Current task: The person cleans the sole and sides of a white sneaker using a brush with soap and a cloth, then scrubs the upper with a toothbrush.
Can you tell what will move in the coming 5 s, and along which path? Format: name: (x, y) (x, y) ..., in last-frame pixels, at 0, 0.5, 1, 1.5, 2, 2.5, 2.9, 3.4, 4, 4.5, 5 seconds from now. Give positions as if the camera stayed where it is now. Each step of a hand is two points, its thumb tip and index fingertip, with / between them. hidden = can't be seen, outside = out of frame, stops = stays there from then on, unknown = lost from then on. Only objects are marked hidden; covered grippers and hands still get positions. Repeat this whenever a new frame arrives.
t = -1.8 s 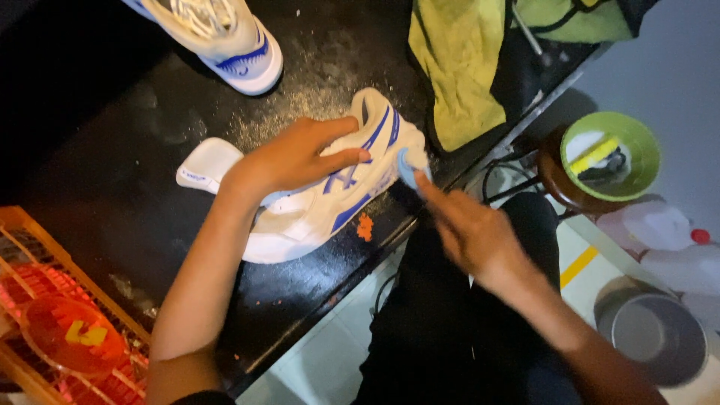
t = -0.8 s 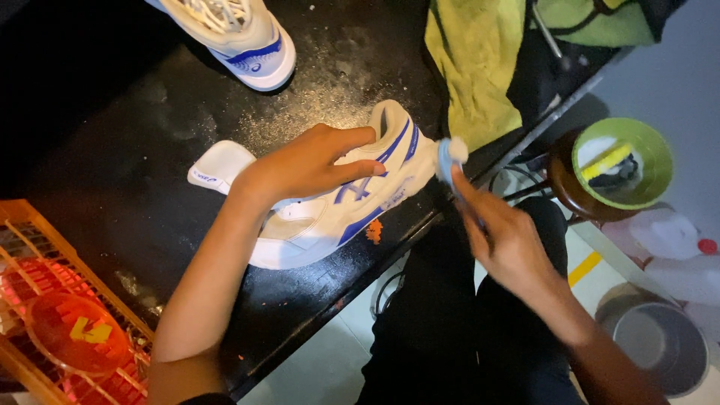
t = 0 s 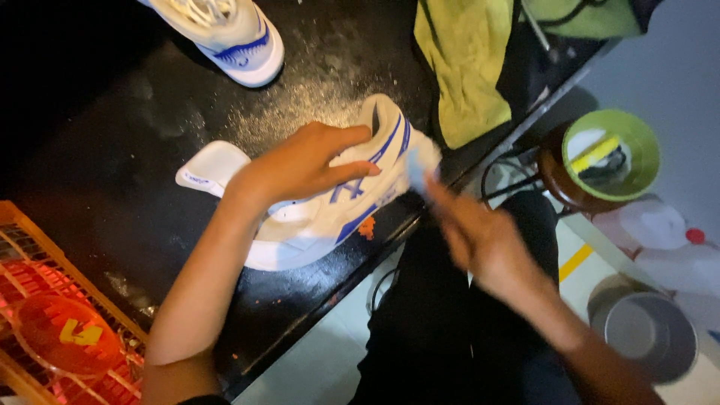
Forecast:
light blue scrub brush: (420, 172) (426, 173) (432, 153) (430, 164) (440, 154) (434, 163) (438, 159) (428, 173) (421, 178) (379, 201) (394, 176)
left hand: (376, 168)/(370, 160) (376, 170)/(370, 154) (376, 159)/(363, 150) (378, 157)/(365, 153) (377, 160)/(370, 149) (376, 159)/(374, 147) (370, 160)/(379, 144) (367, 156)/(385, 129) (367, 153)/(387, 129) (375, 154)/(390, 129) (372, 147)/(383, 135)
right hand: (443, 223)/(426, 189) (442, 221)/(429, 184) (440, 199)/(431, 163) (448, 222)/(437, 181) (455, 210)/(446, 168) (453, 220)/(438, 177) (439, 232)/(424, 190) (446, 224)/(432, 185) (438, 230)/(420, 187) (409, 246)/(380, 213) (421, 237)/(399, 197)

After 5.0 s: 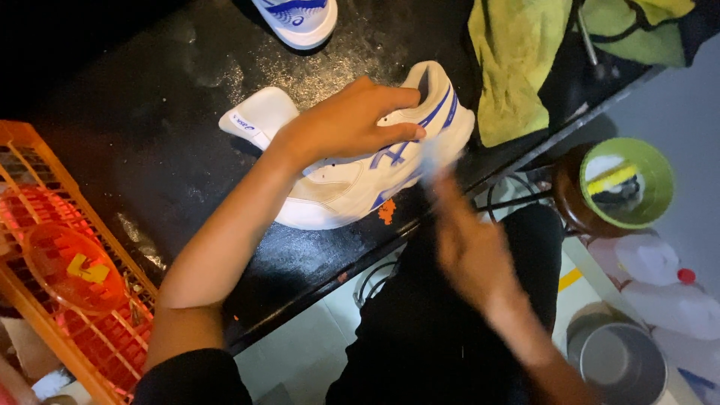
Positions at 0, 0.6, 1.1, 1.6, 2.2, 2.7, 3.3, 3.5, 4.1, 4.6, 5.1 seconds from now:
white sneaker with blue stripes, unlaced: (368, 170) (370, 168) (372, 164) (371, 162) (370, 160) (368, 160) (366, 156) (366, 156) (370, 149) stops
light blue scrub brush: (433, 161) (383, 203) (384, 205) (386, 195) (415, 166) (399, 184) (439, 146) (453, 146) (486, 119) (495, 155) (482, 125)
left hand: (419, 128)/(432, 117) (426, 131)/(396, 122) (428, 122)/(393, 116) (427, 123)/(395, 118) (417, 115)/(411, 114) (415, 116)/(415, 114) (415, 110)/(410, 111) (415, 115)/(402, 115) (414, 111)/(394, 112) (398, 125)/(377, 117) (405, 111)/(398, 107)
right hand: (449, 226)/(435, 182) (402, 264)/(395, 216) (406, 263)/(392, 213) (405, 258)/(394, 204) (446, 227)/(429, 181) (416, 229)/(398, 191) (449, 192)/(444, 150) (456, 195)/(453, 149) (482, 158)/(486, 116) (496, 199)/(497, 165) (484, 174)/(487, 119)

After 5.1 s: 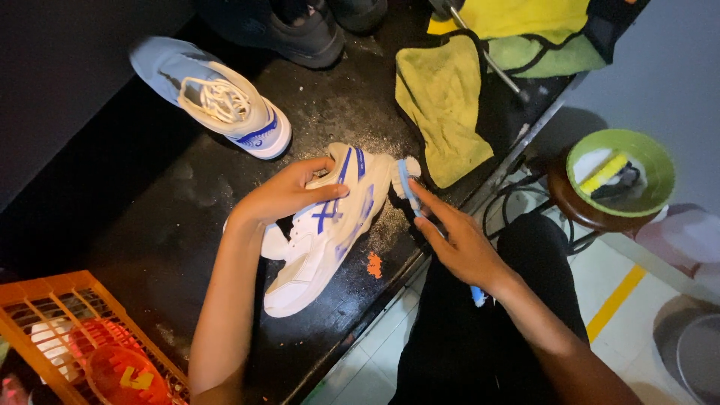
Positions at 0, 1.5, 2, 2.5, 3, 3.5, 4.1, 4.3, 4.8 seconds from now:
white sneaker with blue stripes, unlaced: (326, 225) (328, 236) (333, 231) (330, 237) (337, 242) (336, 239) (323, 212) (325, 196) (329, 192)
light blue scrub brush: (406, 183) (401, 171) (399, 172) (377, 224) (399, 193) (399, 255) (475, 245) (494, 241) (467, 146)
left hand: (347, 188)/(344, 185) (368, 184)/(335, 193) (370, 179)/(340, 190) (367, 181)/(341, 195) (372, 180)/(352, 195) (375, 181)/(345, 194) (360, 154)/(323, 168) (354, 128)/(316, 146) (356, 129)/(327, 149)
right hand: (421, 221)/(409, 177) (428, 208)/(404, 176) (424, 208)/(401, 177) (417, 266)/(384, 235) (430, 237)/(402, 203) (419, 295)/(405, 257) (475, 285)/(479, 244) (485, 280)/(502, 239) (426, 194)/(443, 167)

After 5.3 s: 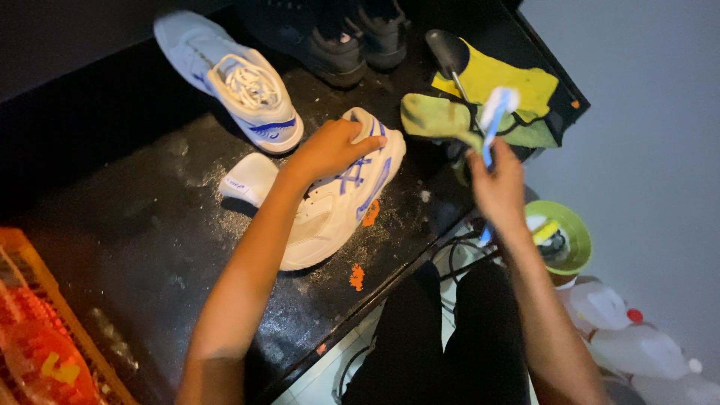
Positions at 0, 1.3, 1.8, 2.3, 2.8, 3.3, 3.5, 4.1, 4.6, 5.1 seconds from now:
light blue scrub brush: (495, 118) (437, 148) (408, 286) (415, 157) (422, 135) (403, 216) (408, 160) (401, 154) (451, 164) (497, 95)
stained yellow-green cloth: (443, 121) (413, 143) (385, 204) (391, 173) (393, 171) (377, 194) (387, 188) (390, 176) (411, 187) (444, 157)
left hand: (384, 139)/(349, 152) (379, 144)/(363, 161) (378, 138)/(350, 148) (374, 139)/(357, 155) (375, 135)/(362, 153) (374, 131)/(372, 150) (368, 103)/(377, 136) (363, 89)/(369, 127) (388, 136)/(377, 165) (379, 161)/(362, 166)
right hand: (468, 155)/(477, 149) (418, 182)/(413, 175) (387, 304)/(374, 242) (404, 193)/(391, 178) (402, 170)/(392, 158) (391, 209)/(382, 207) (398, 190)/(387, 189) (397, 185)/(385, 183) (427, 197)/(415, 184) (473, 129)/(475, 119)

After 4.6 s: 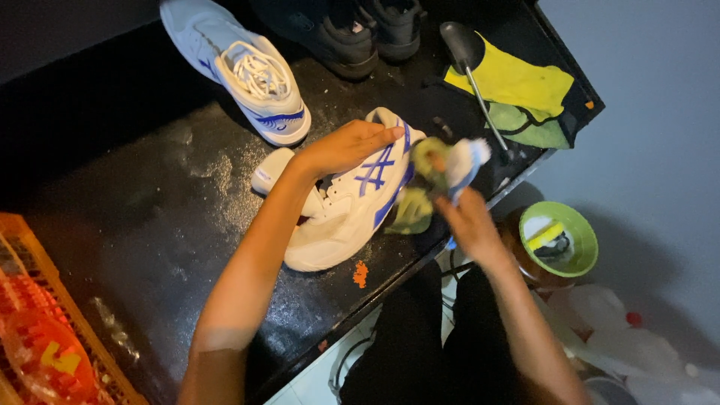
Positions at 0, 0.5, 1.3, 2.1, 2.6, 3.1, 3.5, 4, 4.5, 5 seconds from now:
light blue scrub brush: (466, 165) (516, 95) (389, 224) (380, 223) (384, 216) (365, 240) (397, 208) (361, 246) (403, 193) (361, 236)
stained yellow-green cloth: (422, 186) (456, 156) (459, 174) stops
left hand: (402, 133)/(388, 162) (391, 159)/(373, 163) (399, 151)/(366, 148) (406, 162)/(406, 162) (400, 164)/(407, 151) (401, 165)/(398, 164) (405, 169)/(394, 164) (400, 160)/(399, 143) (411, 169)/(402, 145) (400, 154)/(390, 131)
right hand: (438, 198)/(427, 183) (489, 130)/(492, 119) (408, 257)/(400, 213) (411, 263)/(393, 229) (411, 255)/(393, 221) (394, 281)/(378, 245) (417, 251)/(412, 215) (389, 286)/(370, 251) (421, 236)/(410, 197) (394, 279)/(376, 237)

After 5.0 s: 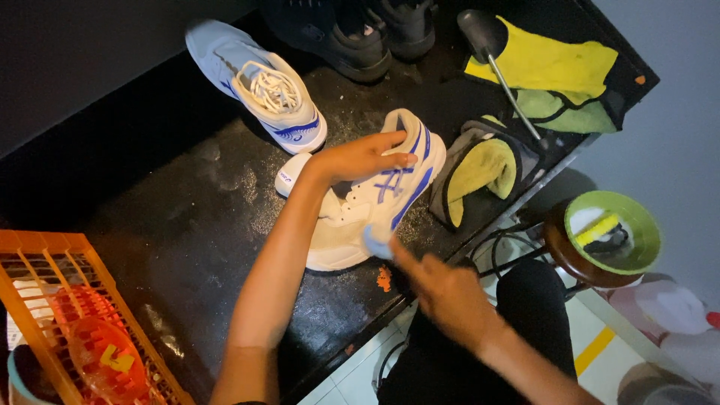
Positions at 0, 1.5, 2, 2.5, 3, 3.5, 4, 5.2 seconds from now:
light blue scrub brush: (378, 242) (396, 228) (405, 209) (428, 179) (434, 156) (400, 197) (442, 154) (438, 183)
left hand: (411, 157)/(404, 133) (410, 162)/(403, 164) (407, 154)/(409, 155) (407, 158)/(411, 156) (398, 151)/(407, 151) (396, 153)/(402, 153) (402, 156)/(401, 160) (400, 152)/(409, 151)
right hand: (414, 285)/(393, 243) (428, 271)/(414, 228) (418, 249)/(409, 217) (443, 219)/(434, 187) (452, 202)/(442, 162) (426, 237)/(407, 202) (458, 199)/(448, 161) (450, 229)/(444, 191)

